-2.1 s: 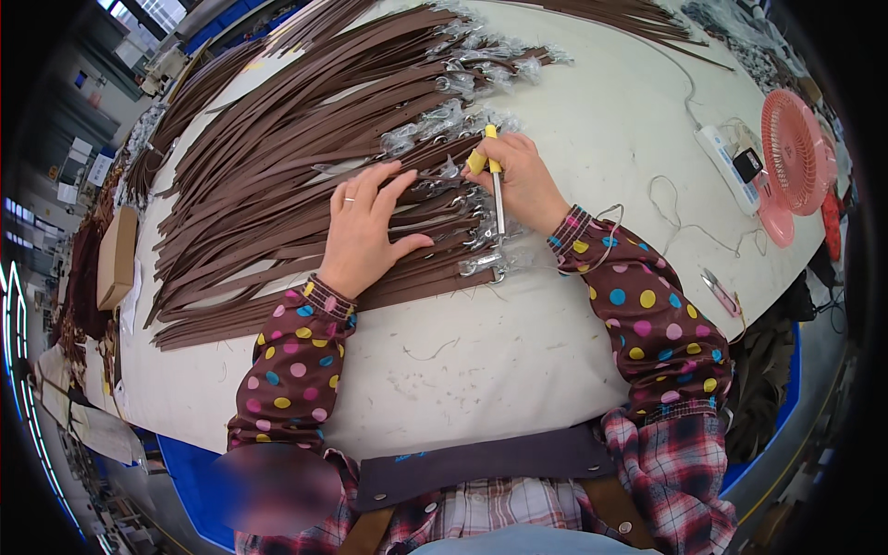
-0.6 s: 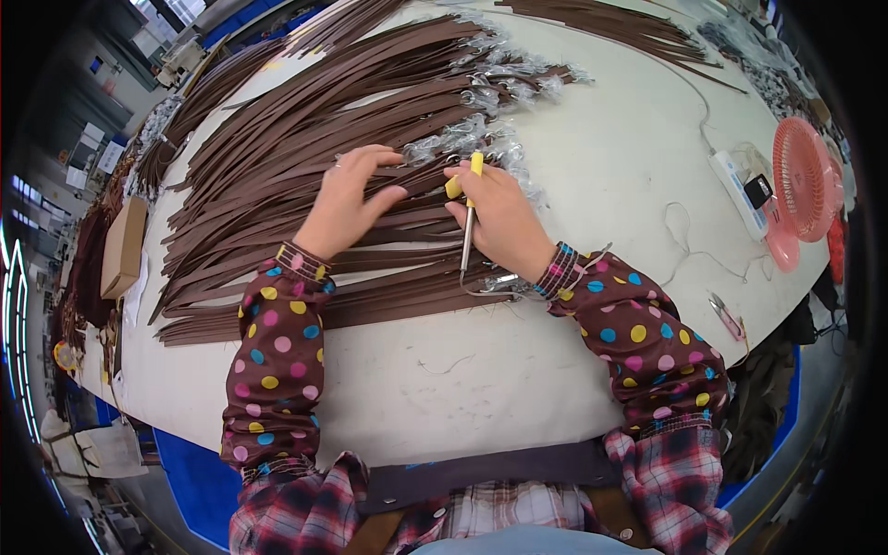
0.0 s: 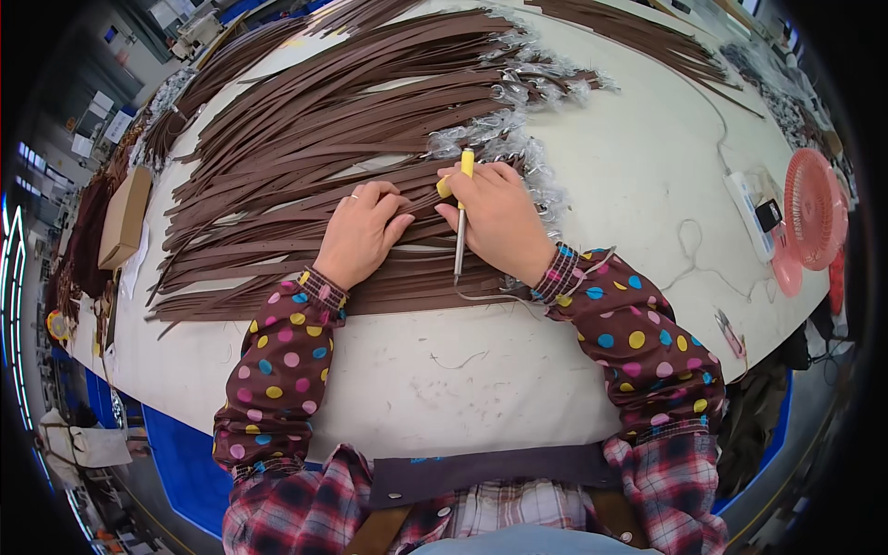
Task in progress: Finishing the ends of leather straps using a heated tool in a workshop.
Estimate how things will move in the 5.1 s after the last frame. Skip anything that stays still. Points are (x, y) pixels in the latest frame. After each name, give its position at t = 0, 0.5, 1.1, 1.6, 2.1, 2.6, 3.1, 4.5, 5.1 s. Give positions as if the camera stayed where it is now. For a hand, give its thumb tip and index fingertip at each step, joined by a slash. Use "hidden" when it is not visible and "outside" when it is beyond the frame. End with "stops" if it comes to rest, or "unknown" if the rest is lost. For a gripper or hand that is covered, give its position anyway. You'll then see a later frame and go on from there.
yellow and silver heated pen tool: (462, 211) (465, 225) (467, 224) (502, 220) (583, 180) (587, 195) (586, 188) (459, 230) (461, 233)
small bunch of brown straps with wrapped clasps: hidden hidden (351, 169) (354, 153) (349, 146) (358, 149) (369, 147) (320, 164) hidden
small bunch of brown leather straps: hidden hidden hidden hidden hidden hidden hidden (343, 199) (344, 179)
left hand: (407, 223)/(405, 201) (390, 207)/(392, 199) (394, 205)/(403, 185) (417, 152)/(405, 146) (416, 121)/(392, 118) (424, 139)/(426, 113) (430, 141)/(433, 118) (372, 232)/(372, 170) (359, 198)/(353, 172)
right hand: (445, 204)/(452, 186) (448, 219)/(456, 208) (449, 220)/(457, 205) (479, 207)/(488, 192) (552, 166)/(560, 150) (550, 170)/(566, 155) (550, 171)/(562, 157) (445, 215)/(456, 210) (443, 220)/(455, 216)

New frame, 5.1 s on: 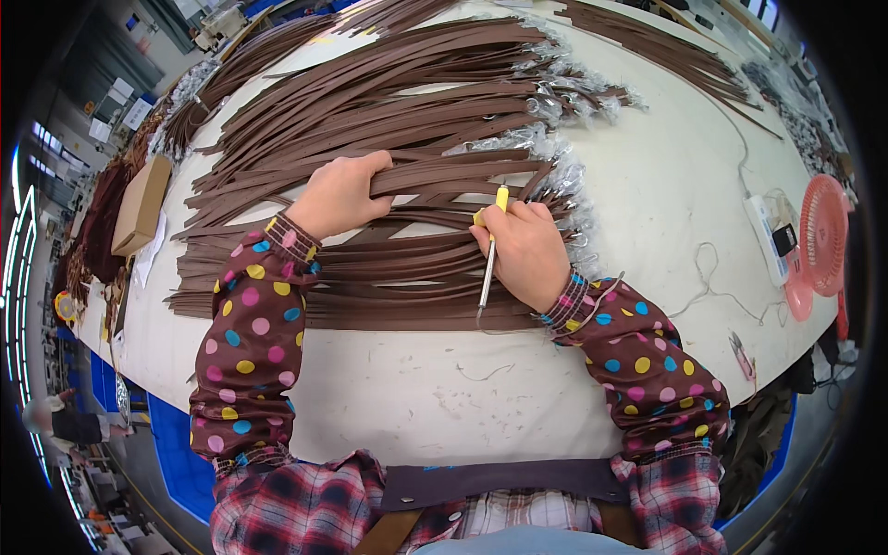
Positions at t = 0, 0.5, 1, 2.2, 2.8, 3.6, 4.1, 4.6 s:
yellow and silver heated pen tool: (493, 244) (495, 249) (495, 255) (498, 287) (494, 286) (492, 288) (509, 259) (504, 244)
large bundle of brown leather straps: (388, 272) (388, 272) (388, 272) (388, 272) (388, 272) (388, 272) (419, 286) (404, 295)
small bunch of brown leather straps: (375, 180) (364, 153) (364, 153) hidden hidden hidden hidden hidden
left hand: (390, 202)/(385, 175) (391, 233)/(391, 197) (412, 235)/(415, 208) (508, 193)/(497, 174) (491, 194)/(509, 167) (466, 211)/(471, 204) (486, 214)/(491, 210) (395, 339)/(403, 248)
right hand: (475, 230)/(488, 227) (473, 235)/(485, 228) (477, 243)/(487, 235) (476, 279)/(494, 273) (476, 278)/(488, 270) (472, 279)/(487, 272) (492, 250)/(501, 239) (497, 229)/(497, 222)

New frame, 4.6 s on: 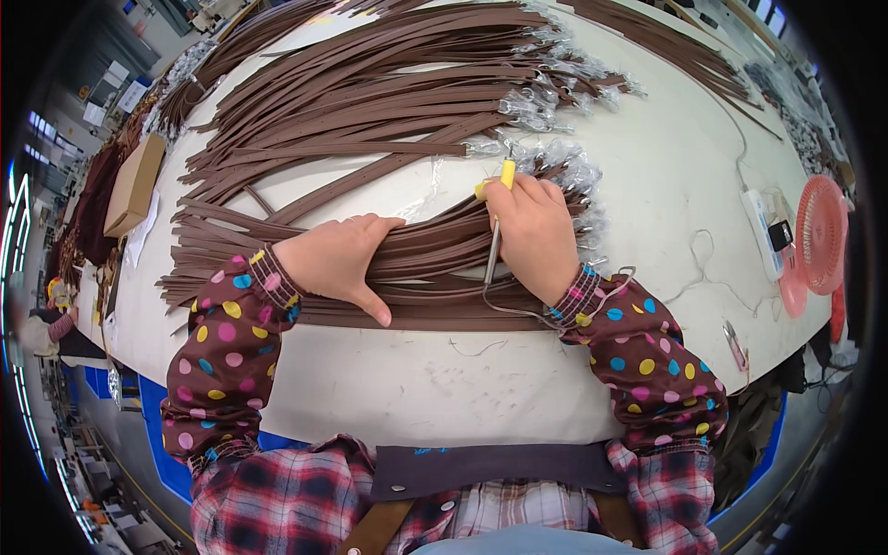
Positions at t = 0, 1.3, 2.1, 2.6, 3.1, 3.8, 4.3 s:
yellow and silver heated pen tool: (498, 221) (487, 217) (482, 223) (476, 223) (474, 225) (471, 228) (475, 240)
large bundle of brown leather straps: (395, 271) (370, 261) (387, 282) stops
brown leather strap with clasp: (354, 180) (354, 180) (358, 188) (365, 178) (342, 146) hidden hidden
brown leather strap with clasp: (326, 150) (326, 150) (326, 150) (326, 150) (326, 150) (320, 153) (337, 118)
left hand: (385, 316)/(396, 224) (291, 281)/(286, 240) (288, 235)/(292, 206) (298, 224)/(287, 212) (214, 183)/(214, 179) (397, 143)/(387, 133) (471, 82)/(464, 64)
right hand: (491, 205)/(492, 199) (478, 200)/(490, 199) (475, 204)/(488, 205) (472, 207)/(485, 208) unknown

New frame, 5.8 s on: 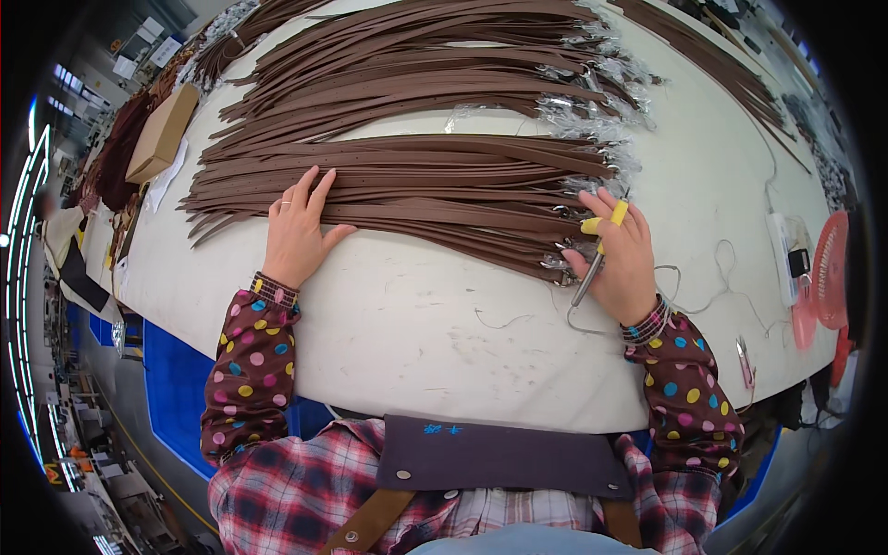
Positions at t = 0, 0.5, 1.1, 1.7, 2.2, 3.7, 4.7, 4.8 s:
yellow and silver heated pen tool: (601, 251) (575, 275) (553, 270) (543, 265) (536, 255) (553, 254) (628, 220) (634, 217)
large bundle of brown leather straps: (402, 191) (430, 184) (427, 187) (427, 186) (430, 188) (404, 193) (410, 185) (410, 185)
thin brown leather strap: hidden hidden hidden hidden hidden hidden (393, 141) (365, 135)
left hand: (350, 228)/(332, 175) (433, 245)/(451, 201) (420, 253)/(428, 190) (402, 261)/(412, 232) (394, 247)/(403, 230) (200, 251)/(203, 214) (417, 142)/(417, 131) (344, 131)/(340, 127)
right hand: (570, 254)/(589, 227) (542, 277)/(565, 249) (529, 267)/(544, 248) (523, 263)/(536, 244) (516, 267)/(532, 236) (530, 255)/(540, 220) (595, 207)/(619, 182) (602, 204)/(625, 180)

